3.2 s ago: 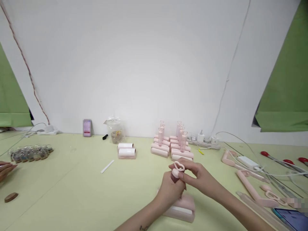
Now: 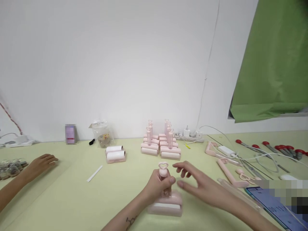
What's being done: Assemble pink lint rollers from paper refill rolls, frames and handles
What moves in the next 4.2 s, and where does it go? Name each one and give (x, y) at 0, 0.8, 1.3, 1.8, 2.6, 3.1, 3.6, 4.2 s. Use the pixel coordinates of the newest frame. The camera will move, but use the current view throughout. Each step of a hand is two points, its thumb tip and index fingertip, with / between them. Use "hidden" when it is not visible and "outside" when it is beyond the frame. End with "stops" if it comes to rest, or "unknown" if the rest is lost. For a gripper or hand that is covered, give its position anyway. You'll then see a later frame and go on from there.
pink lint roller: (166, 203) (147, 153) (147, 151) stops
pink heart-loop handle cap: (163, 169) (149, 129) stops
white paper refill roll: (116, 155) (117, 155) (118, 157) (153, 178) (179, 174) (172, 185) (169, 195) (166, 181)
translucent pink roller cover: (116, 160) (119, 160) (121, 161) (151, 180) (156, 179) (155, 180) hidden hidden
round pink roll end cap: hidden hidden hidden hidden hidden (153, 168) (158, 172) (162, 180)
left hand: (174, 175)/(169, 187) (121, 160)/(109, 150) (118, 165)/(113, 156) (151, 161)/(146, 163) (151, 176)/(146, 169) (154, 169)/(155, 164) (157, 176)/(163, 169) (163, 191)/(166, 174)
right hand: (182, 188)/(176, 171) (149, 153)/(151, 149) (149, 151)/(150, 147) (163, 163)/(152, 167) (176, 165)/(166, 162) (168, 174)/(160, 178) (163, 181)/(161, 202) (174, 167)/(166, 165)

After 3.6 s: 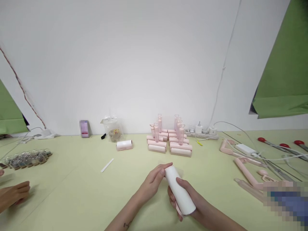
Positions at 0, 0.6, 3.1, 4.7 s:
white paper refill roll: (180, 191) (178, 176) hidden (176, 199)
round pink roll end cap: (167, 167) (172, 175) hidden hidden
pink roller frame: (248, 175) (248, 175) (178, 183) (182, 199)
left hand: (167, 171)/(173, 165) (174, 186)/(177, 170) unknown
right hand: (173, 177)/(171, 197) (185, 163)/(176, 161) (171, 156)/(169, 157) (184, 205)/(181, 198)

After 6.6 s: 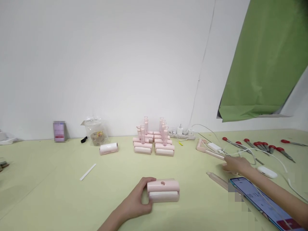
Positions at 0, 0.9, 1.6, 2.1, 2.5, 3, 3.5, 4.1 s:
white paper refill roll: (164, 196) (164, 196) (161, 192) (163, 195) (167, 197) (167, 196) (163, 194) (171, 199)
translucent pink roller cover: (164, 200) (165, 201) (161, 197) (164, 198) (168, 201) (168, 200) (163, 199) (173, 200)
pink roller frame: (164, 186) (164, 186) (161, 183) (163, 185) (163, 190) (163, 189) (164, 185) (166, 196)
clear pink tube handle: hidden hidden (167, 182) (164, 182) (165, 181) (166, 181) (163, 177) (166, 184)
pink heart-loop handle cap: hidden (207, 176) (159, 169) (155, 175) (158, 176) (157, 174) (156, 173) hidden
left hand: (149, 203)/(155, 181) (150, 204)/(151, 174) (153, 197)/(150, 176) (155, 202)/(149, 180) (167, 222)/(150, 196) (158, 209)/(151, 190) (152, 197)/(154, 177) (176, 228)/(160, 201)
right hand: (217, 159)/(220, 160) (208, 174)/(211, 178) (164, 170)/(167, 174) (161, 183)/(160, 182) (145, 171)/(144, 169) (153, 181)/(154, 179) (162, 183)/(165, 181) (161, 187)/(164, 185)

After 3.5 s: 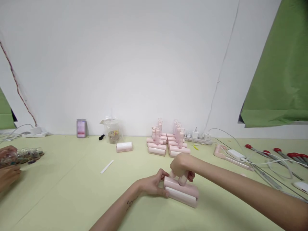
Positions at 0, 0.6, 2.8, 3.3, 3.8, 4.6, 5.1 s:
white paper refill roll: (181, 196) (189, 202) (193, 212) (192, 207) (185, 206) (187, 201) (192, 201)
translucent pink roller cover: (181, 201) (191, 204) (194, 219) (194, 213) (185, 211) (187, 206) hidden
pink roller frame: (182, 187) (184, 199) (194, 201) (191, 198) (185, 194) (190, 194) (192, 193)
clear pink tube handle: (183, 178) (186, 185) (194, 189) (193, 189) (182, 179) (185, 178) (187, 180)
pink heart-loop handle cap: (172, 174) hidden (174, 174) (169, 170) (191, 152) (188, 164) (187, 163)
left hand: (169, 198)/(170, 178) outside/(177, 202) (191, 219)/(178, 185) (190, 220)/(176, 198) (182, 199)/(164, 164) (196, 181)/(193, 180) (177, 162)/(187, 176)
right hand: (180, 185)/(182, 183) (178, 188)/(181, 187) (189, 180)/(179, 175) (179, 173)/(171, 170) (195, 152)/(189, 149) (184, 166)/(189, 171) (178, 164)/(184, 166)

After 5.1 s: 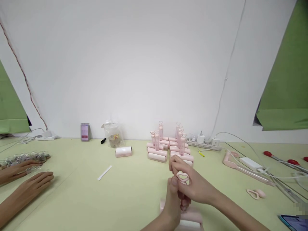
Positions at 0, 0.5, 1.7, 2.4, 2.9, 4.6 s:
white paper refill roll: (188, 226) hidden (156, 174) (156, 173) (156, 173) (158, 164)
translucent pink roller cover: hidden hidden (156, 178) (156, 176) (156, 177) (158, 167)
pink roller frame: (189, 216) hidden (156, 168) (156, 167) (157, 167) (158, 158)
clear pink tube handle: (183, 198) hidden (157, 157) (157, 157) (157, 157) (157, 148)
pink heart-loop handle cap: (183, 178) (182, 176) (156, 145) (157, 145) (157, 146) (157, 138)
white paper refill roll: (124, 151) (124, 151) (124, 151) (124, 151) (124, 151) (133, 161)
translucent pink roller cover: (124, 155) (124, 155) (124, 155) (124, 155) (124, 155) (134, 165)
right hand: (172, 178)/(180, 181) (171, 181)/(162, 192) (164, 176)/(160, 167) (165, 176)/(160, 167) (164, 176)/(160, 167) (186, 211)/(178, 200)

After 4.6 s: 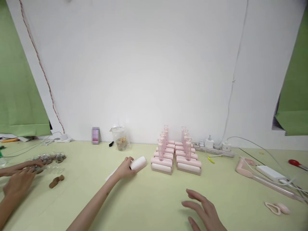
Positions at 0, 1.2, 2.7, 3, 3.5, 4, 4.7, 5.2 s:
white paper refill roll: (138, 164) (223, 207) (209, 230) outside (208, 226) (190, 202) (202, 216) (184, 208)
translucent pink roller cover: (140, 168) (177, 191) (174, 188) stops
round pink roll end cap: hidden hidden (194, 201) (195, 200) (189, 195) (189, 199) hidden hidden
left hand: (136, 172)/(135, 162) (170, 193)/(164, 177) (204, 216)/(199, 192) (205, 219)/(200, 194) (193, 201)/(194, 189) (191, 213)/(200, 200) (180, 192)/(183, 180) (185, 188)/(181, 181)
right hand: (191, 219)/(183, 206) (211, 184)/(198, 185) (198, 197)/(193, 217) (197, 201)/(195, 209) (204, 196)/(196, 201) (208, 198)/(193, 191) outside/(199, 186) (219, 162)/(217, 156)

